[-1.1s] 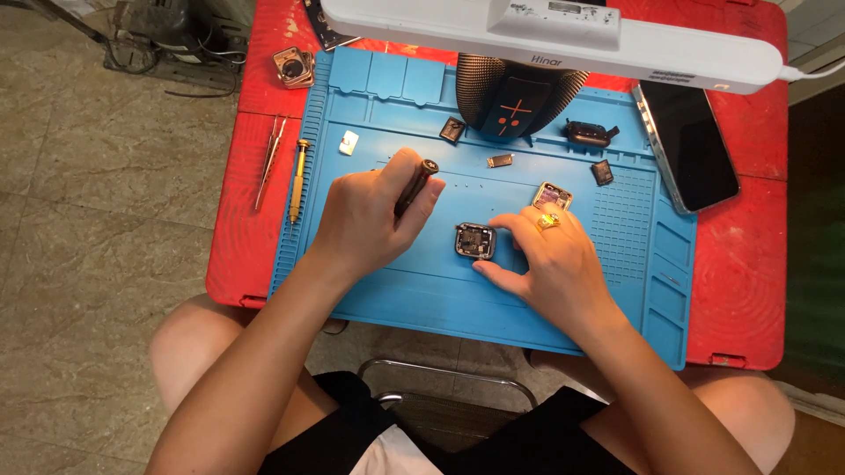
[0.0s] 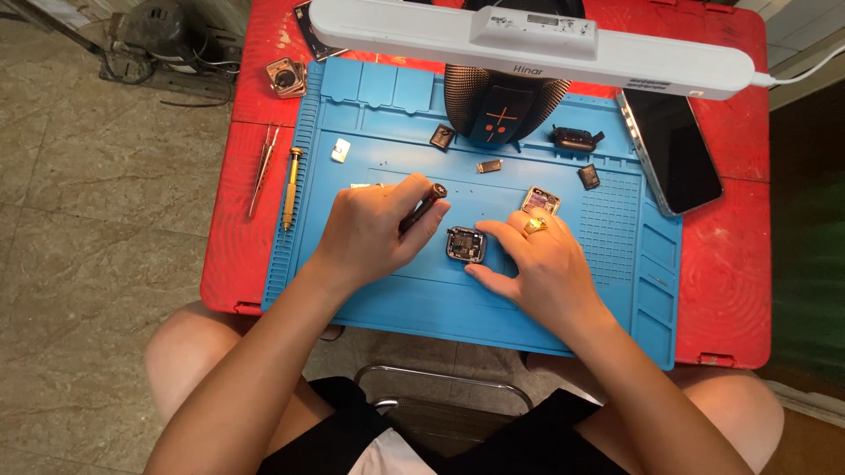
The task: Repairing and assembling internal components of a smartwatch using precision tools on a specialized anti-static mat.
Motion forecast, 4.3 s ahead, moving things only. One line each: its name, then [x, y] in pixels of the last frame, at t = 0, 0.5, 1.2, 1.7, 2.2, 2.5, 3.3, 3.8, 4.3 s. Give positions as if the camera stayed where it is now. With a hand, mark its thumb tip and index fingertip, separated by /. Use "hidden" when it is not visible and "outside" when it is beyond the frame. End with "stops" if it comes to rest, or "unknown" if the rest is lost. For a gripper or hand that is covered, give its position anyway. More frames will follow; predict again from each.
dark precision screwdriver: [424, 206] [400, 190] [415, 201] [418, 204] [420, 201] [426, 206] [430, 199] [426, 196] [420, 189]
left hand: [437, 198]/[423, 212] [424, 191]/[417, 199] [437, 205]/[430, 206] [438, 208]/[433, 210] [438, 208]/[428, 211] [442, 213]/[431, 217] [442, 212]/[435, 216] [436, 209]/[433, 210] [435, 191]/[429, 196]

